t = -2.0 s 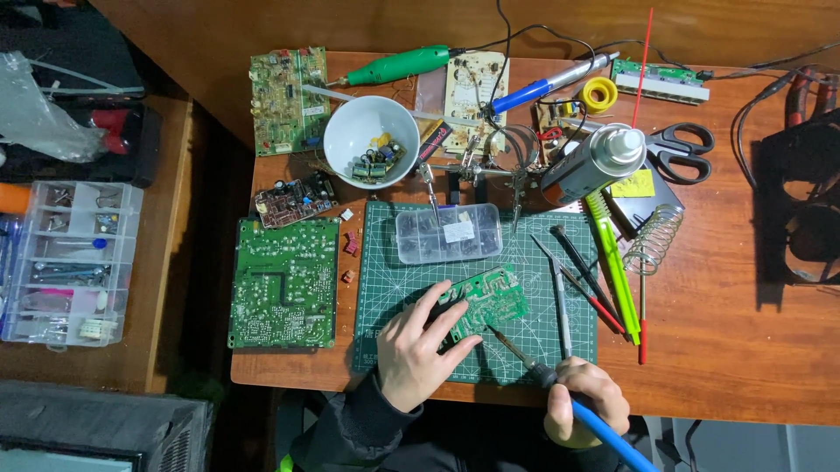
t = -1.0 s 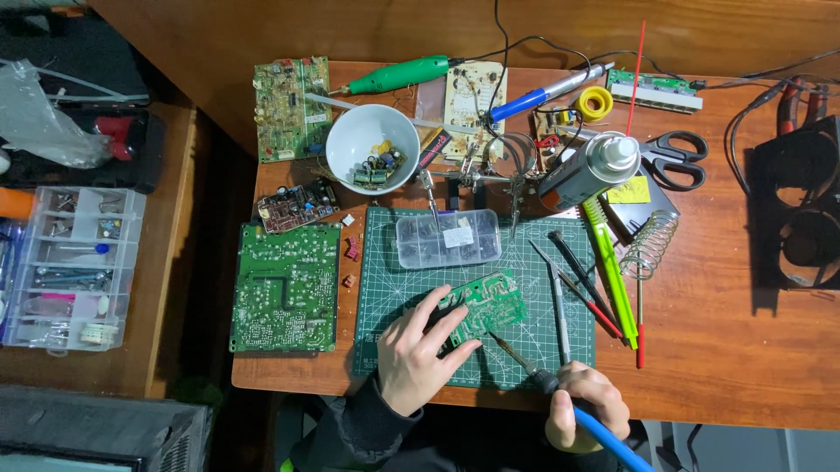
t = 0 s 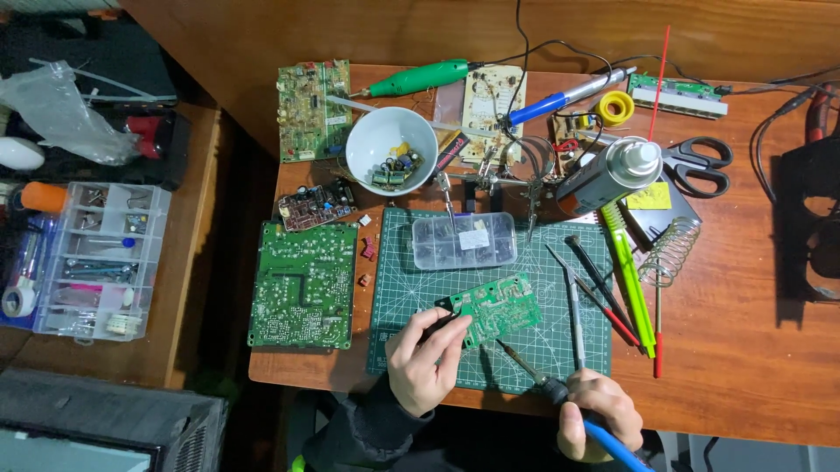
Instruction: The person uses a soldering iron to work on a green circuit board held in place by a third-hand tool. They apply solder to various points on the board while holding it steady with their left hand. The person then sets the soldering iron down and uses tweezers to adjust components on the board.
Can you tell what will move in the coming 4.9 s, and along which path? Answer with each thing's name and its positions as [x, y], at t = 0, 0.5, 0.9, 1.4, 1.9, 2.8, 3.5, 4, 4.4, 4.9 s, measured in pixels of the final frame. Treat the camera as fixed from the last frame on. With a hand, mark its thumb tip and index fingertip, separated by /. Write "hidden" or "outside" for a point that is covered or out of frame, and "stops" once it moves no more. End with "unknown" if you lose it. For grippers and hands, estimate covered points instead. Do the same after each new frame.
blue soldering iron with black collar: [567, 401] [559, 396] [560, 399] [560, 398] [559, 399] [559, 399] [561, 399] [546, 396] [581, 390] [593, 393]
left hand: [461, 330]/[467, 316] [476, 336]/[465, 305] [463, 329]/[462, 304] [460, 327]/[459, 303] [477, 346]/[466, 302] [476, 346]/[467, 308] [476, 346]/[469, 313] [469, 341]/[470, 314] [474, 344]/[446, 348] [471, 341]/[438, 347]
right hand: [569, 403]/[572, 401] [558, 399]/[565, 395] [559, 401]/[565, 401] [559, 402]/[566, 400] [559, 401]/[563, 400] [559, 403]/[565, 401] [562, 402]/[566, 398] [545, 400]/[554, 395] [589, 397]/[594, 389] [604, 393]/[611, 393]

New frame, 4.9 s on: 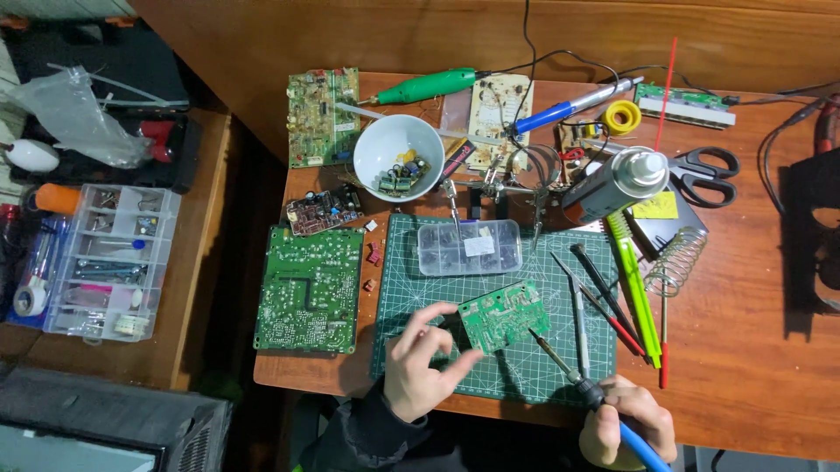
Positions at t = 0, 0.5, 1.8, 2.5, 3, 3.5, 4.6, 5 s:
blue soldering iron with black collar: [598, 404] [617, 413] [626, 411] [627, 406] [624, 405] [605, 393] [593, 402] [601, 398]
black tweezers: hidden hidden [539, 353] [536, 359] [520, 365] [473, 322] [462, 314] [462, 316]
left hand: [476, 349]/[443, 354] [485, 376]/[481, 352] [537, 361]/[532, 357] [531, 370]/[531, 355] [519, 374]/[517, 360] [465, 340]/[472, 317] [502, 355]/[479, 302] [500, 355]/[478, 303]
right hand: [610, 405]/[616, 405] [625, 413]/[632, 415] [635, 414]/[643, 412] [632, 408]/[639, 404] [631, 408]/[639, 404] [608, 388]/[611, 392] [595, 402]/[600, 402] [607, 398]/[612, 400]

